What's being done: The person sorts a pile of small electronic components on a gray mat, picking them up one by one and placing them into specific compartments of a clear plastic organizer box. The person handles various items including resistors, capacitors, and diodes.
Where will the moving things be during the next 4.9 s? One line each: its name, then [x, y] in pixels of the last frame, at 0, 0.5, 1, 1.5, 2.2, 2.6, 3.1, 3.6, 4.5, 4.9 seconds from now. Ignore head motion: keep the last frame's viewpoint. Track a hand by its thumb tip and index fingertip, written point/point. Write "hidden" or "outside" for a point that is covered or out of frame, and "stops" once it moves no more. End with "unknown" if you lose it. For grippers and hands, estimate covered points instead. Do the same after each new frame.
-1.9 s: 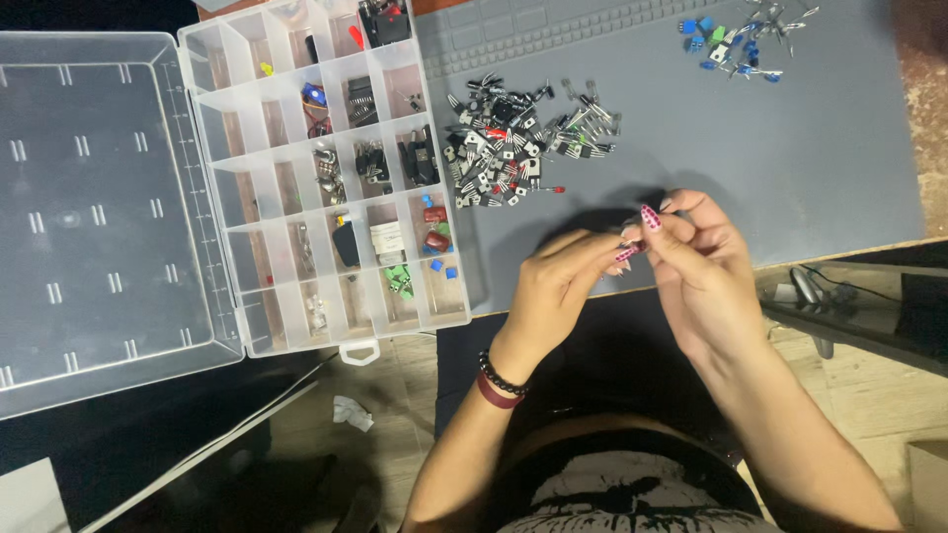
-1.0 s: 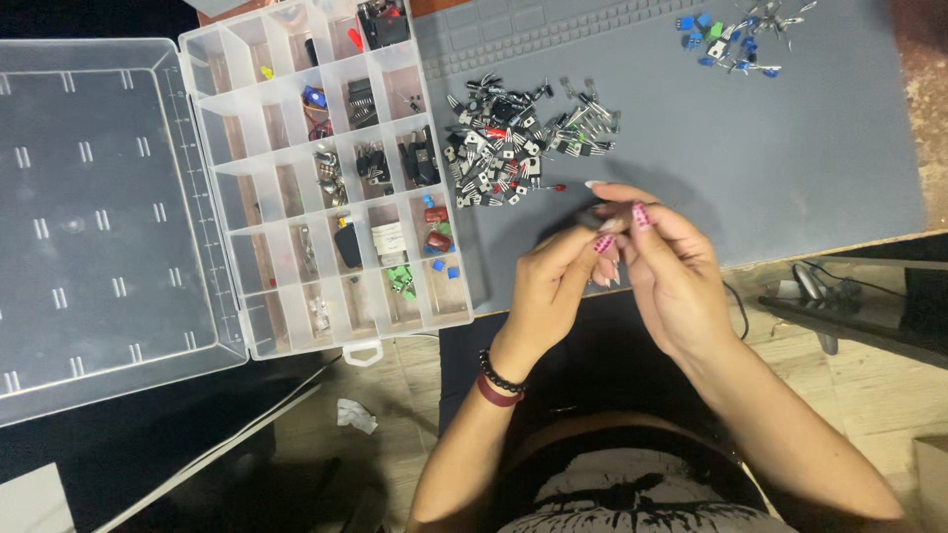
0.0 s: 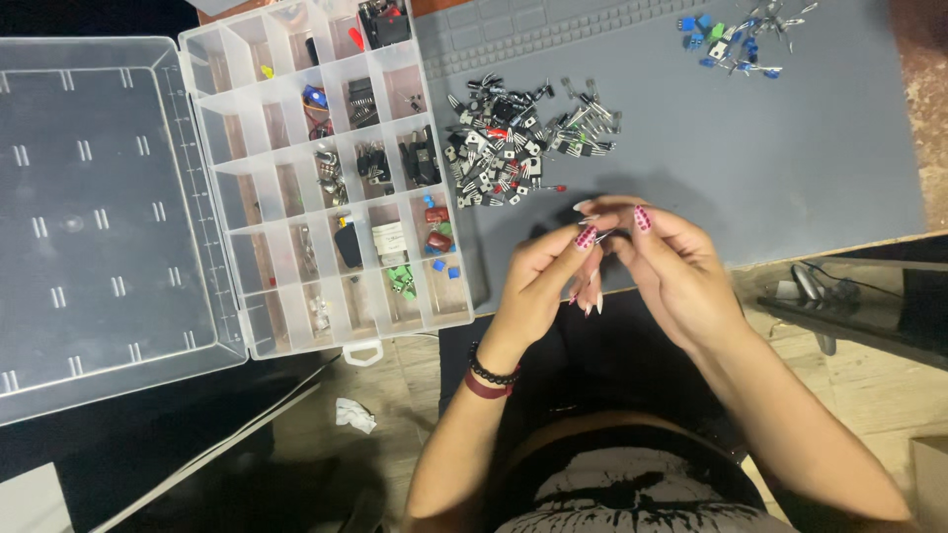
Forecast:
small LED with wire legs: [598, 234] [591, 231] [575, 240] [570, 243] [454, 251] [262, 120] hidden hidden hidden hidden
blue LED with wire legs: [770, 74] [770, 74] [770, 74] [770, 74] [770, 74] [770, 74] [770, 74] [756, 72] [618, 158] [613, 159]
left hand: [587, 231]/[604, 275] [579, 238]/[594, 271] [566, 237]/[560, 274] [560, 234]/[566, 271] [435, 278]/[449, 261] [267, 130]/[255, 123] [380, 102]/[352, 70] [625, 187]/[632, 170] [618, 180]/[627, 147] [596, 171]/[603, 156]
right hand: [630, 217]/[591, 220] [591, 245]/[599, 228] [592, 251]/[595, 246] [589, 254]/[595, 246] [653, 215]/[681, 175] [696, 208]/[714, 208] [774, 116]/[796, 111] [766, 73]/[791, 70] [637, 165]/[660, 149] [627, 182]/[647, 165]

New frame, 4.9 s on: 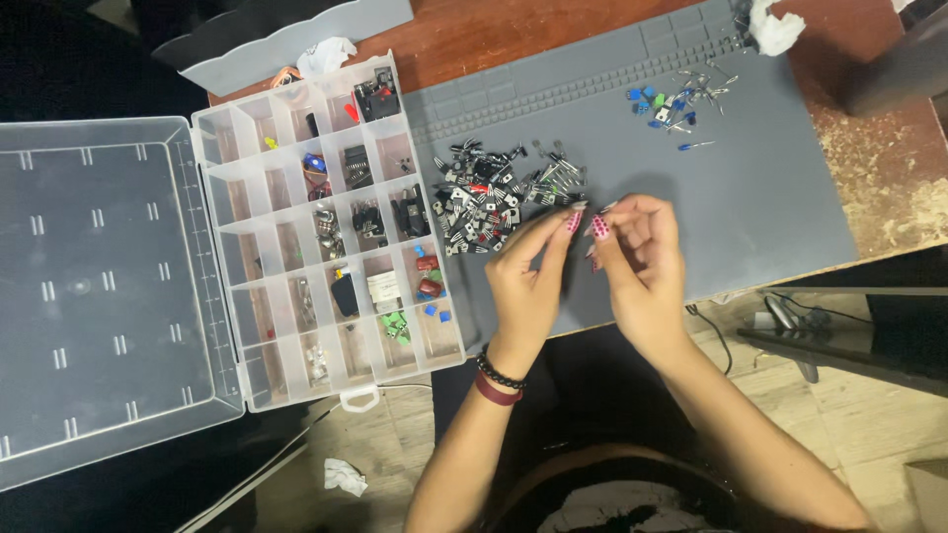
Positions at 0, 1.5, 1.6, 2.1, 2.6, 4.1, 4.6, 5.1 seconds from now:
blue LED with wire legs: [587, 210] [600, 240] [602, 241] [610, 243] [604, 238] [599, 222] [597, 228] [587, 225]
left hand: [572, 222]/[577, 208] [578, 235]/[591, 230] [577, 232]/[593, 229] [590, 242]/[597, 241] [589, 240]/[601, 242] [586, 238]/[600, 248] [586, 237]/[597, 247] [578, 238]/[595, 258]
right hand: [600, 230]/[616, 215] [641, 209]/[608, 203] [634, 221]/[601, 217] [621, 233]/[592, 230] [631, 216]/[596, 231] [608, 217]/[608, 211] [625, 213]/[602, 227] [580, 240]/[589, 217]

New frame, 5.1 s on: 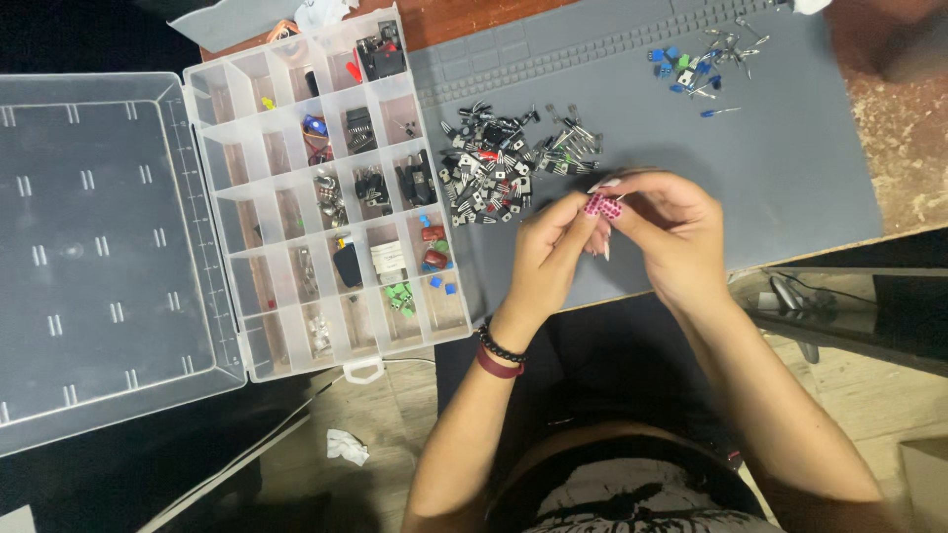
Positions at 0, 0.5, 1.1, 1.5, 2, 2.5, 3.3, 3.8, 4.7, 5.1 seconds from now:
blue LED with wire legs: [601, 194] [600, 194] [601, 191] [604, 197] [567, 255] [249, 161] hidden hidden hidden hidden
blue LED with long wire legs: [711, 113] [711, 113] [711, 113] [711, 113] [711, 113] [711, 113] [711, 113] [711, 113] [675, 131] [588, 214]
left hand: [593, 206]/[609, 228] [593, 203]/[609, 226] [588, 212]/[602, 212] [587, 213]/[602, 212] [547, 283]/[553, 255] [239, 174]/[238, 166] [338, 127]/[320, 108] [611, 221]/[608, 212] [588, 211]/[589, 210] [584, 207]/[586, 200]
right hand: [595, 209]/[605, 185] [605, 203]/[613, 178] [615, 195]/[645, 141] [632, 189]/[649, 140] [673, 173]/[670, 152] [641, 183]/[655, 167] [643, 183]/[652, 165] [723, 125]/[758, 111] [681, 143]/[687, 143] [585, 220]/[586, 209]

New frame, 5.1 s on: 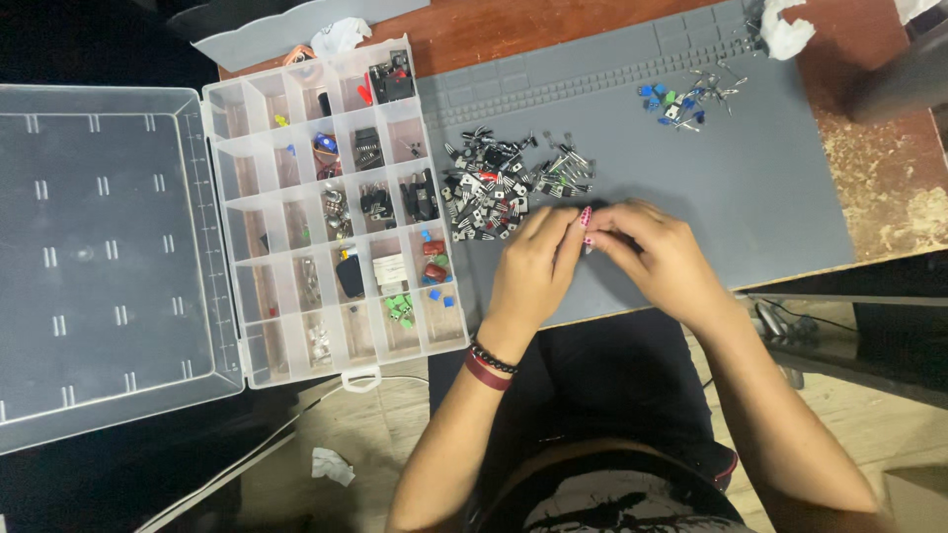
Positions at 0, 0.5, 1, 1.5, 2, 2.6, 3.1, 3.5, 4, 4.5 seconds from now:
blue LED with long wire legs: [587, 231] [578, 235] [572, 236] [564, 229] [577, 241] [577, 235] [589, 236] [584, 216] stops
left hand: [584, 223]/[586, 217] [566, 222]/[564, 236] [570, 223]/[564, 245] [548, 212]/[550, 246] [568, 223]/[560, 260] [567, 222]/[570, 247] [581, 226]/[583, 253] [581, 228]/[582, 188] [564, 220]/[579, 212] [574, 230]/[589, 220]
right hand: [584, 236]/[585, 226] [593, 232]/[593, 222] [585, 232]/[572, 245] [626, 215]/[597, 230] [593, 237]/[581, 259] [595, 228]/[584, 251] [603, 223]/[594, 248] [608, 206]/[605, 234] [608, 212]/[601, 199] [592, 204]/[581, 214]

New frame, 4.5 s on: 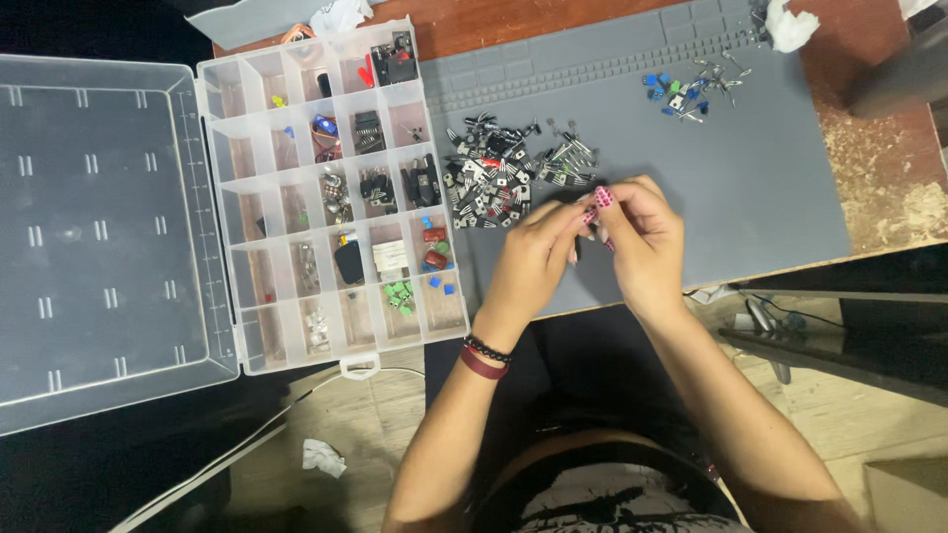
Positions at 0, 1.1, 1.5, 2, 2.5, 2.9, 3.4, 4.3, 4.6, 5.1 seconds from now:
left hand: [581, 218]/[596, 209] [585, 219]/[598, 212] [586, 221]/[593, 221] [583, 218]/[598, 216] [588, 225]/[600, 218] [583, 221]/[595, 215] [585, 220]/[595, 214] [583, 221]/[595, 218] [574, 216]/[589, 211] [578, 217]/[592, 232]
right hand: [599, 193]/[587, 203] [603, 186]/[591, 200] [582, 212]/[589, 189] [589, 196]/[598, 183] [603, 197]/[601, 208] [601, 201]/[588, 190] [589, 194]/[588, 193] [588, 198]/[592, 200] [613, 187]/[601, 195] [597, 197]/[586, 195]

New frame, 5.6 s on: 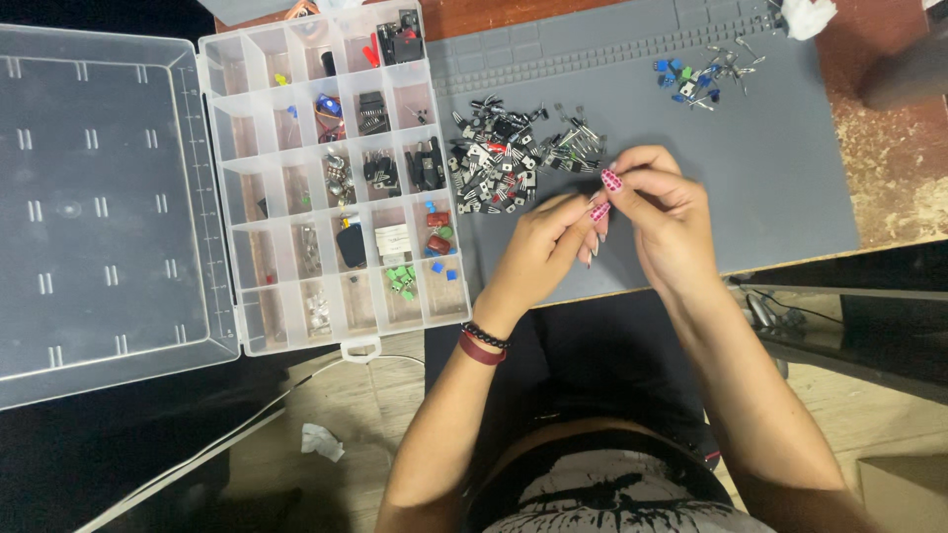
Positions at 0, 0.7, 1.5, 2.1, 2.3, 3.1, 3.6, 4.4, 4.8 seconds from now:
blue LED with long wire legs: [606, 197] [607, 198] [607, 194] [606, 201] [609, 203] [591, 199] [594, 204] [602, 194] [573, 218]
left hand: [598, 215]/[605, 234] [599, 219]/[606, 231] [596, 211]/[597, 200] [600, 211]/[603, 203] [602, 214]/[603, 209] [585, 215]/[589, 210] [585, 215]/[588, 214] [583, 216]/[592, 199] [566, 238]/[559, 218]
right hand: [609, 180]/[599, 193] [616, 181]/[605, 203] [617, 182]/[603, 188] [610, 182]/[601, 184] [617, 182]/[605, 196] [595, 188]/[597, 173] [599, 192]/[605, 189] [667, 152]/[665, 157] [646, 155]/[646, 163]

